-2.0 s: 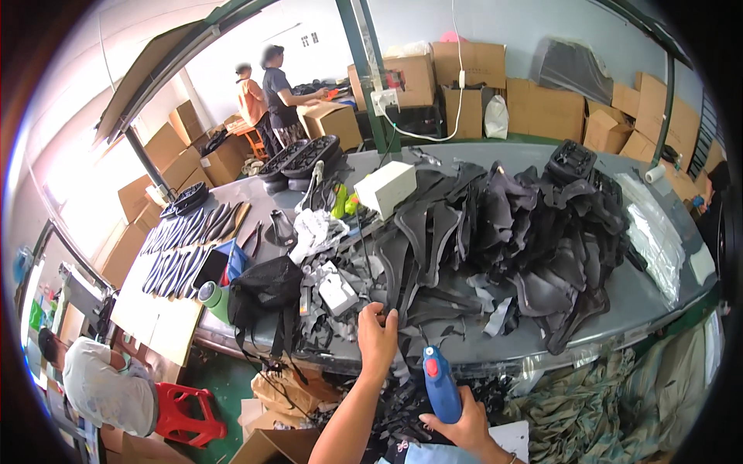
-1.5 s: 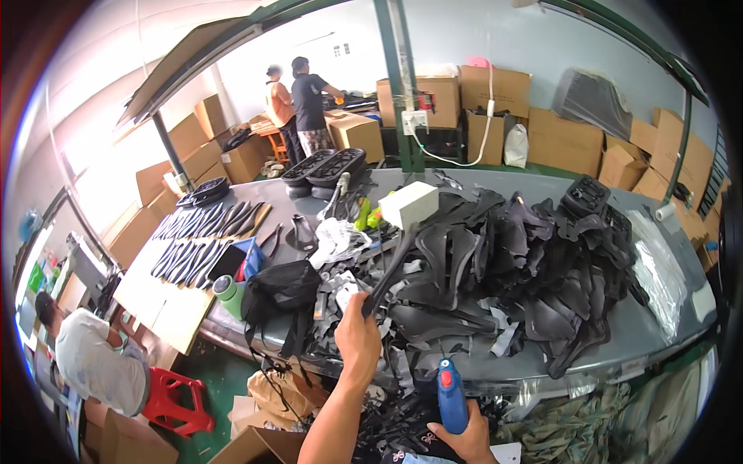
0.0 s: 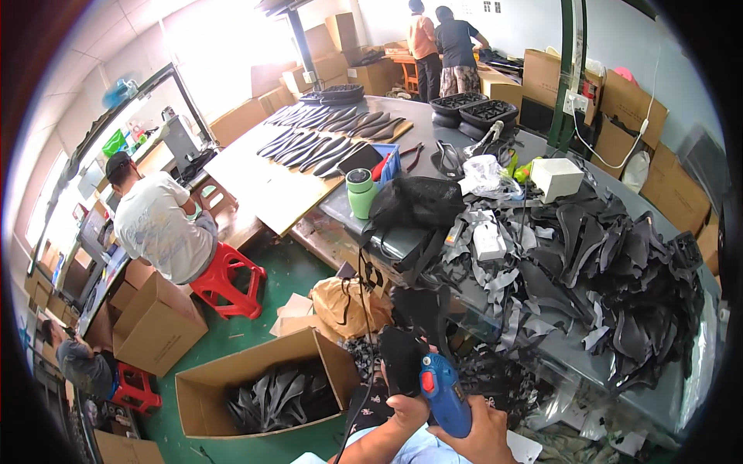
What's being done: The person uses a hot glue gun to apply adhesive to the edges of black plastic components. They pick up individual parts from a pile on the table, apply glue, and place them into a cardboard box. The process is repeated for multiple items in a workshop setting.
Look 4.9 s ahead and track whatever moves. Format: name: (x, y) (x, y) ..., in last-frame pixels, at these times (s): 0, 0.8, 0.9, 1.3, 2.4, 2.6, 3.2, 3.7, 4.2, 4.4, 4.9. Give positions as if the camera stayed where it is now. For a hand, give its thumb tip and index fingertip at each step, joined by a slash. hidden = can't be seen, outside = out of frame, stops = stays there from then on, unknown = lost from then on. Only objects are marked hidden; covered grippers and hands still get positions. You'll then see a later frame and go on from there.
blue handheld power tool with red button: (446, 396) (506, 339) (504, 335) (533, 329) (467, 389) (461, 392) (457, 394) (454, 396) (447, 403) (444, 405) (463, 393)
black forked padded component: (410, 339) (454, 380) (465, 382) (463, 380) (368, 352) (362, 354) (353, 365) (350, 358) (381, 329) (380, 354) (387, 370)
left hand: (378, 407)/(417, 341) (415, 381)/(443, 365) (430, 381)/(445, 365) (460, 388)/(476, 367) (385, 346)/(406, 325) (392, 347)/(404, 326) (396, 355)/(392, 332) (412, 361)/(412, 339) (416, 369)/(429, 351) (434, 374)/(440, 355) (433, 393)/(436, 378)
right hand: (430, 432)/(464, 402) (469, 387)/(508, 355) (478, 380)/(512, 351) (492, 373)/(522, 348) (447, 429)/(485, 397) (450, 428)/(483, 398) (449, 429)/(480, 400) (445, 431)/(474, 401) (449, 433)/(470, 407) (437, 441)/(463, 410) (445, 437)/(477, 400)

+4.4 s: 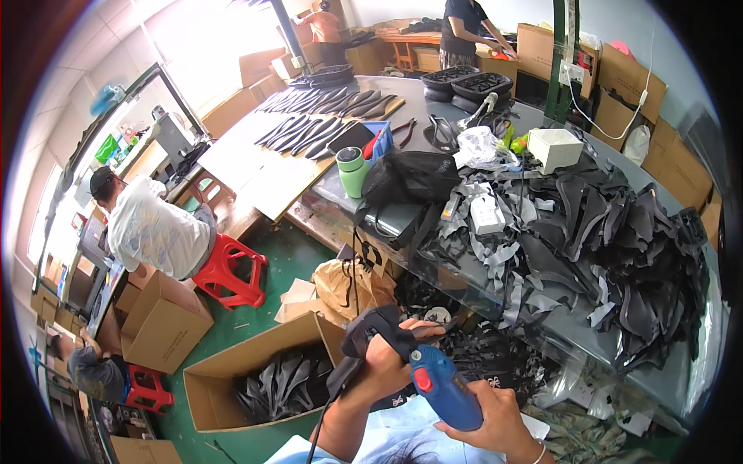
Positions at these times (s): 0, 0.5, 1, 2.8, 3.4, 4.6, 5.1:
blue handheld power tool with red button: (445, 387) (464, 376) (440, 390) (472, 383) (455, 387) (449, 380) (449, 373)
black forked padded component: (371, 336) (384, 352) (380, 329) (347, 326) (341, 340) (371, 355) (372, 348)
left hand: (433, 355)/(440, 335) (435, 374)/(438, 359) (385, 303)/(401, 276) (421, 355)/(428, 341) (429, 363)/(442, 345) (388, 345)/(365, 326) (399, 345)/(387, 317)
right hand: (438, 426)/(465, 393) (446, 422)/(478, 383) (441, 422)/(462, 388) (484, 407)/(500, 388) (469, 413)/(483, 392) (438, 419)/(469, 387) (451, 406)/(473, 380)

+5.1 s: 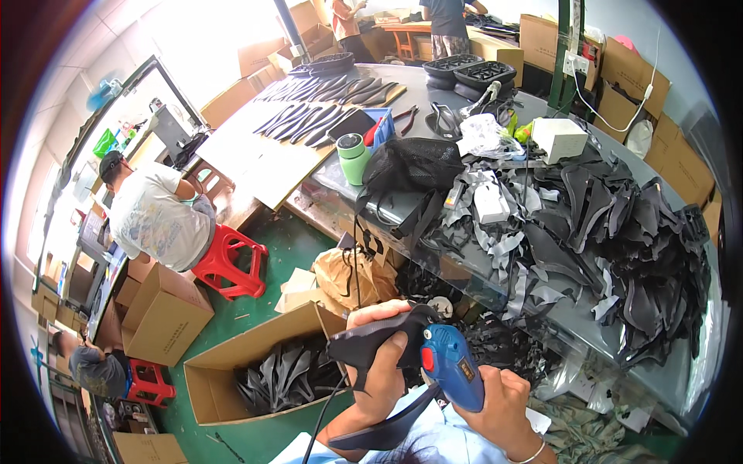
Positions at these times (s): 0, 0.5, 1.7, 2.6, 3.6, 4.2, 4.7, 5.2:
blue handheld power tool with red button: (453, 367) (450, 374) (527, 311) (479, 358) (498, 342) (493, 344) (523, 360) (544, 352)
black forked padded component: (374, 342) (396, 338) (432, 323) (366, 307) (406, 365) hidden hidden hidden
black forked padded component: (558, 258) (558, 258) (558, 258) (558, 258) (558, 258) (558, 258) (558, 258) (513, 249)
left hand: (402, 339)/(390, 309) (411, 348)/(431, 316) (435, 326)/(450, 308) (372, 327)/(384, 298) (402, 371)/(404, 371) (347, 380)/(346, 383) (540, 269)/(534, 275) (482, 261)/(486, 255)
right hand: (454, 400)/(477, 373) (456, 406)/(477, 381) (489, 354)/(523, 333) (469, 392)/(500, 367) (482, 380)/(508, 354) (477, 382)/(502, 358) (499, 387)/(528, 372) (516, 376)/(544, 368)

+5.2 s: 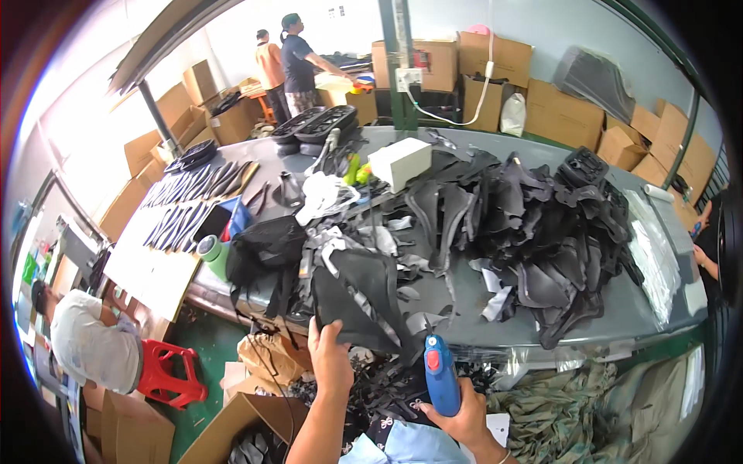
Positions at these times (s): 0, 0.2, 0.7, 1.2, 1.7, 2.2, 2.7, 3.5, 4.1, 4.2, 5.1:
blue handheld power tool with red button: (441, 376) (394, 387) (353, 408) (356, 403) (404, 336) (361, 382) (338, 418) (364, 411) (352, 414) stops
black forked padded component: (362, 299) (336, 346) (299, 362) (320, 380) (349, 396) (258, 410) (235, 433) (218, 415) (228, 423) (224, 425) (225, 418)
left hand: (339, 321)/(343, 312) (306, 350)/(327, 342) (299, 418)/(321, 372) (325, 411)/(316, 386) (337, 431)/(341, 421) (261, 404)/(284, 368) (238, 431)/(242, 384) (249, 393)/(263, 373) (277, 398)/(277, 383) (261, 400)/(258, 383) (285, 401)/(282, 383)
right hand: (420, 407)/(448, 389) (391, 419)/(414, 396) (356, 446)/(375, 415) (355, 440)/(376, 405) (372, 385)/(403, 357) (350, 429)/(377, 390) (339, 459)/(358, 420) (373, 440)/(387, 413) (361, 447)/(375, 413) (361, 447)/(376, 415) (364, 447)/(375, 420)

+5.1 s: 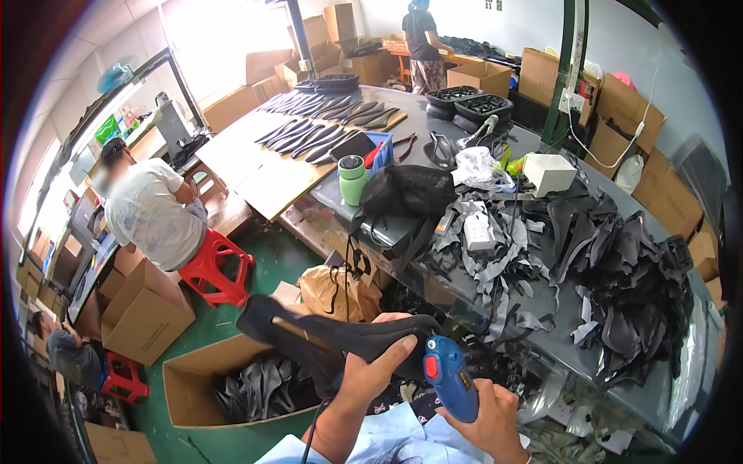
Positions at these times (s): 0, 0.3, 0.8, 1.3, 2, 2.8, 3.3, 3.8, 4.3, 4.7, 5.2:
blue handheld power tool with red button: (449, 378) (447, 382) (439, 389) (444, 391) (453, 379) (461, 382) (454, 390) (435, 398) (437, 383) stops
black forked padded component: (337, 339) (358, 305) (375, 342) (376, 362) (351, 362) (337, 351) (330, 334) (336, 349) (366, 331) (370, 346) (371, 349)
left hand: (413, 340)/(416, 322) (414, 352)/(424, 334) (434, 362)/(440, 346) (433, 391)/(438, 365) (385, 328)/(382, 307) (408, 351)/(417, 333) (405, 361)/(416, 350) (420, 377)/(432, 362) (366, 328)/(358, 301) (383, 345)/(372, 319) (392, 348)/(390, 324)
right hand: (441, 413)/(470, 388) (445, 416)/(472, 391) (424, 432)/(455, 399) (425, 434)/(460, 397) (436, 419)/(468, 389) (452, 416)/(481, 388) (466, 414)/(481, 396) (445, 424)/(461, 402) (432, 418)/(460, 391) (426, 419)/(455, 391) (435, 415)/(460, 389)

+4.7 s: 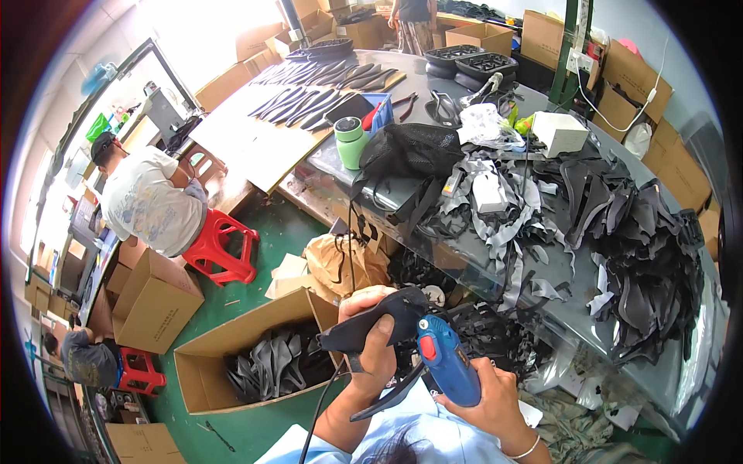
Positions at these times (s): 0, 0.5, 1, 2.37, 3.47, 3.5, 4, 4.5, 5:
blue handheld power tool with red button: (448, 361) (449, 358) (442, 369) (475, 344) (510, 337) (509, 338) (501, 328) (496, 333) (535, 347)
black forked padded component: (374, 325) (376, 327) (396, 336) (381, 305) (423, 355) (419, 357) (302, 364) hidden hidden
left hand: (389, 323)/(375, 293) (399, 325)/(395, 298) (415, 346)/(432, 327) (390, 324)/(394, 298) (432, 364)/(433, 362) (424, 363)/(426, 363) (296, 371)/(301, 373) (370, 356)/(372, 357) (545, 240)/(543, 238)
right hand: (438, 399)/(468, 369) (447, 394)/(474, 367) (447, 402)/(468, 376) (455, 381)/(491, 354) (484, 371)/(512, 352) (485, 371)/(512, 352) (483, 362)/(507, 343) (476, 366)/(504, 348) (506, 371)/(536, 363)

